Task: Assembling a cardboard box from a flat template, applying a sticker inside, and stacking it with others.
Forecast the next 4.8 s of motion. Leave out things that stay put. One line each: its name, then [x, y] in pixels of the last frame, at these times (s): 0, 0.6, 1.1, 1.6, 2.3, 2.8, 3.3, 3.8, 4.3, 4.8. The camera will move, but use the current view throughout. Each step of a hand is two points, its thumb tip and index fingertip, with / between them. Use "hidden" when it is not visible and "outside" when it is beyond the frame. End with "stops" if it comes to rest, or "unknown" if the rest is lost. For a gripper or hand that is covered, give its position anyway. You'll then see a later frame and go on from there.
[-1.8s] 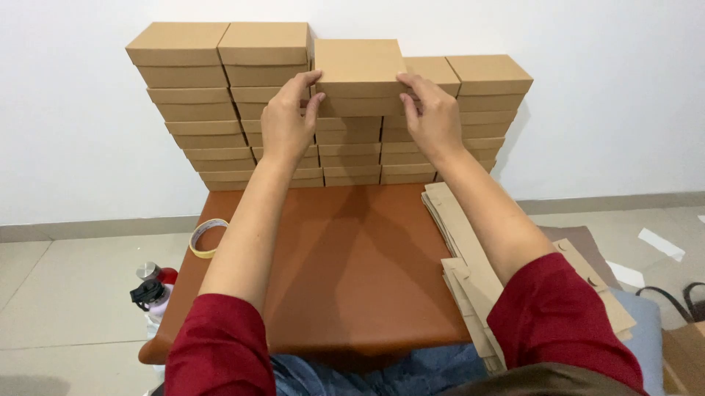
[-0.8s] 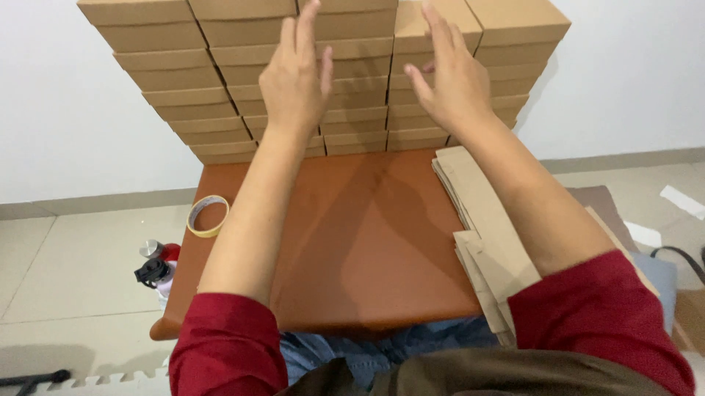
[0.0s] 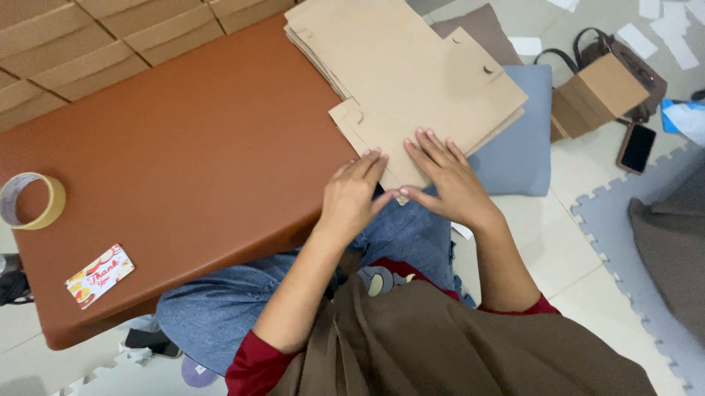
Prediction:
brown cardboard box template: [408, 82] [415, 84] [400, 89] [360, 134] [245, 181] [248, 168] [238, 167] [244, 164] [247, 202] [240, 180]
left hand: [394, 194]/[385, 157] [400, 195]/[388, 147] [381, 168]/[380, 168] [331, 225]/[339, 198] [216, 277]/[211, 279] [210, 244]/[216, 231] [195, 245]/[187, 218] [260, 264]/[233, 222] [186, 273]/[175, 263] [255, 240]/[167, 210]
right hand: [405, 193]/[406, 147] [410, 173]/[414, 156] [399, 199]/[406, 169] [452, 187]/[436, 176] [328, 204]/[316, 199] [291, 233]/[280, 198] [220, 296]/[198, 246] [323, 232]/[314, 175] [347, 222]/[329, 219] [285, 218]/[287, 178]

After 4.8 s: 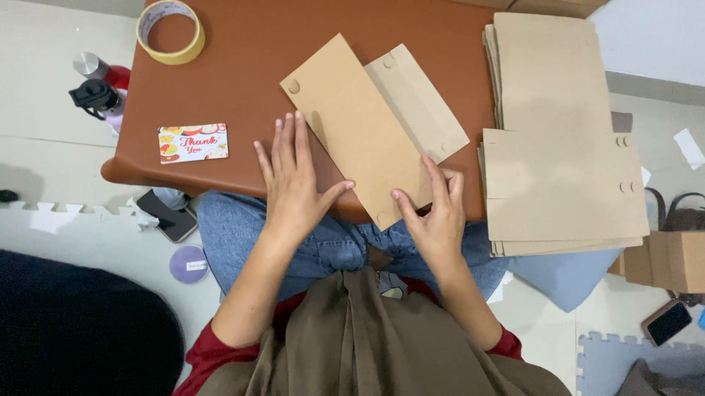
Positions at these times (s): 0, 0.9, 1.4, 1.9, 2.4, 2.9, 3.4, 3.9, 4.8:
brown cardboard box template: [369, 126] [361, 144] [363, 145] [366, 147] [360, 150] [362, 156] [338, 147] [339, 152] [373, 61]
left hand: [350, 190]/[301, 115] [367, 150]/[348, 109] [370, 152]/[350, 110] [384, 169]/[351, 110] [347, 141]/[332, 100] [306, 157]/[288, 114] [302, 156]/[330, 133] [300, 158]/[319, 129] [339, 151]/[333, 105]
right hand: [395, 190]/[424, 156] [370, 212]/[394, 178] [385, 177]/[404, 141] [382, 192]/[404, 151] [411, 202]/[412, 191] [453, 153]/[468, 121] [360, 214]/[378, 167] [348, 106]/[365, 73] [432, 24]/[436, 12]

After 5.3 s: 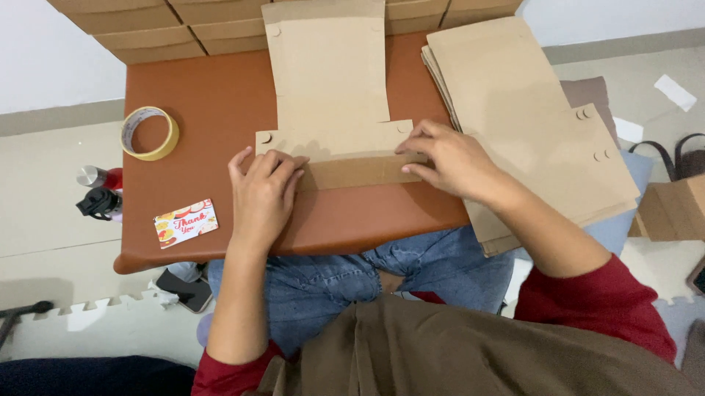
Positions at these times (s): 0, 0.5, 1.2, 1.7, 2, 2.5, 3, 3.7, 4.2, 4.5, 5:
brown cardboard box template: [333, 110] [343, 136] [336, 141] [340, 138] [334, 135] [338, 131] [340, 135] [337, 142] [345, 178] [344, 169] [345, 168]
left hand: [301, 171]/[304, 166] [325, 241]/[337, 235] [325, 242]/[331, 237] [319, 239]/[328, 242] [333, 231]/[344, 213] [335, 222]/[275, 183] [345, 216]/[327, 175] [329, 167]/[322, 148] [338, 206]/[316, 172] [341, 182]/[306, 146] [313, 155]/[279, 125]
right hand: [409, 168]/[405, 155] [425, 222]/[421, 201] [371, 214]/[373, 178] [374, 219]/[372, 193] [382, 217]/[367, 195] [379, 214]/[426, 156] [380, 210]/[374, 179] [361, 156]/[352, 139] [367, 198]/[363, 179] [366, 175]/[365, 150] [372, 148]/[375, 121]

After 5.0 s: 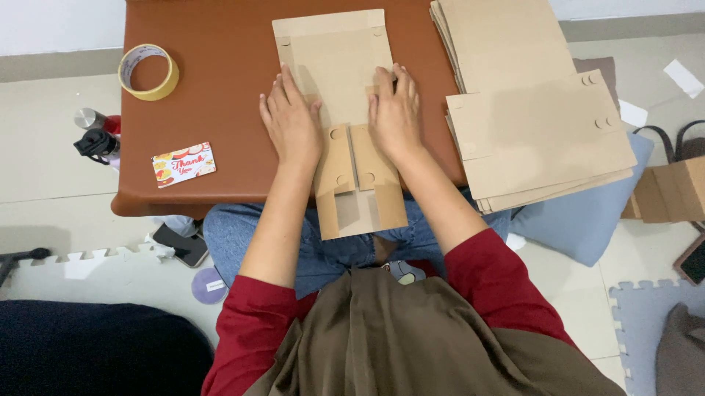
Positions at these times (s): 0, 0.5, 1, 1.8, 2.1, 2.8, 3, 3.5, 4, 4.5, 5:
brown cardboard box template: [346, 121] [348, 113] [351, 129] [289, 96] [297, 105] [303, 106] [296, 106] [294, 106] [293, 105] [298, 109] [342, 90]
left hand: [315, 104]/[282, 68] [338, 71]/[305, 46] [307, 28]/[302, 20] [156, 69]/[148, 67] [242, 124]/[213, 92] [367, 164]/[370, 166] [367, 161]/[366, 169] [367, 161]/[365, 168] [369, 154]/[365, 163] [371, 160]/[373, 161] [321, 166]/[331, 168]
right hand: [374, 99]/[379, 70] [351, 65]/[367, 35] [367, 51]/[367, 16] [333, 19]/outside [406, 140]/[411, 113] [391, 148]/[389, 150] [386, 147]/[386, 153] [382, 146]/[386, 152] [381, 143]/[381, 153] [384, 138]/[383, 140] [430, 123]/[415, 123]

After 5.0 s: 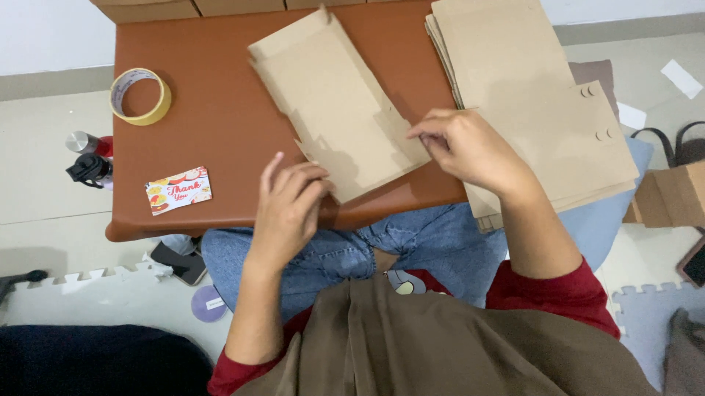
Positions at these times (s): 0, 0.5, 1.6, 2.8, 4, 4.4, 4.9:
brown cardboard box template: [339, 110] [344, 113] [356, 115] [349, 117] [336, 128] [328, 130] [339, 124]
left hand: [320, 188]/[331, 190] [342, 207]/[340, 208] [344, 201]/[351, 196] [347, 207]/[344, 205] [342, 191]/[349, 195] [316, 180]/[321, 173] [300, 153]/[298, 101]
right hand: [430, 141]/[414, 141] [363, 194]/[354, 177] [367, 195]/[370, 207] [353, 199]/[359, 203] [364, 164]/[367, 164] [376, 170]/[372, 149] [402, 148]/[392, 141]

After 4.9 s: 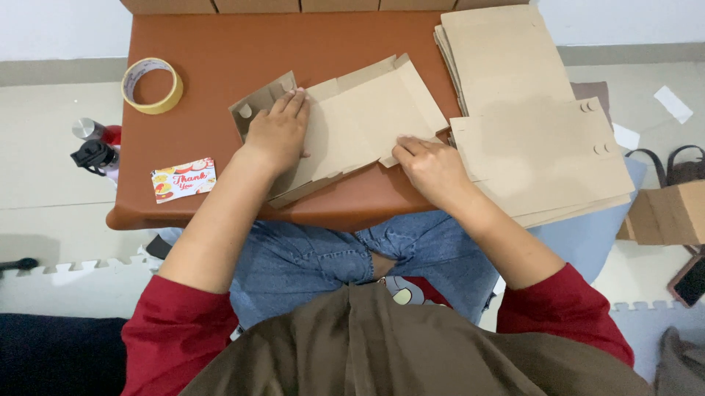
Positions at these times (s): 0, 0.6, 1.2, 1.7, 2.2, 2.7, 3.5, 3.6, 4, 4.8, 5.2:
brown cardboard box template: [344, 126] [350, 128] [348, 126] [347, 122] [340, 106] [336, 113] [319, 114] [316, 115] [307, 117] [335, 113] [335, 125]
left hand: [304, 153]/[305, 102] [305, 156]/[303, 89] [304, 150]/[301, 98] [310, 155]/[306, 113] [306, 159]/[290, 119] [308, 152]/[301, 122] [313, 184]/[318, 182] [310, 185]/[316, 181] [313, 182]/[317, 181] [323, 174]/[324, 182] [322, 184]/[322, 191]
right hand: [403, 152]/[394, 145] [398, 160]/[401, 158] [395, 155]/[401, 156] [405, 146]/[405, 147] [396, 114]/[387, 106] [396, 138]/[388, 134] [355, 144]/[357, 145] [364, 135]/[366, 134] [352, 151]/[353, 151] [333, 163]/[336, 165] [326, 167]/[330, 171]

